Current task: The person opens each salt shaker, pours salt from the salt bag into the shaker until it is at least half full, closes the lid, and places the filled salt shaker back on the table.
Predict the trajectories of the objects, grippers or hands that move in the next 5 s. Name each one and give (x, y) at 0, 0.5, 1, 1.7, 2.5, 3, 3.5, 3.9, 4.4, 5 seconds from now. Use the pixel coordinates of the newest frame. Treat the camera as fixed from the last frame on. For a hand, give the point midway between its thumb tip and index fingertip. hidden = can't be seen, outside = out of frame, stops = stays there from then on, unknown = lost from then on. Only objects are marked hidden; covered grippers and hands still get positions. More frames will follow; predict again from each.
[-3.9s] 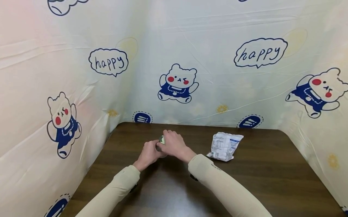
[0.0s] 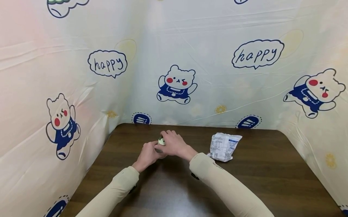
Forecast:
pale green shaker lid: (162, 142) (161, 141) (162, 141) (163, 140) (162, 142) (165, 141) (168, 143) (174, 146) (187, 151) (198, 159)
right hand: (153, 142) (154, 144) (155, 141) (155, 142) (155, 143) (158, 142) (160, 144) (166, 146) (180, 151) (191, 159)

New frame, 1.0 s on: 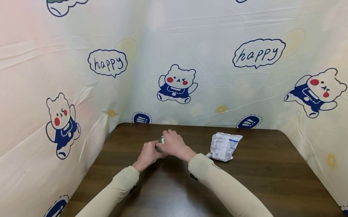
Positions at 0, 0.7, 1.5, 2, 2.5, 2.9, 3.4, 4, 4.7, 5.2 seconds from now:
pale green shaker lid: (162, 140) (163, 140) (163, 141) (165, 141) (168, 142) (174, 145) (188, 150) (198, 159) (204, 168) (205, 174)
right hand: (155, 141) (155, 141) (156, 142) (158, 142) (160, 143) (167, 146) (180, 151) (191, 159) (196, 167) (197, 174)

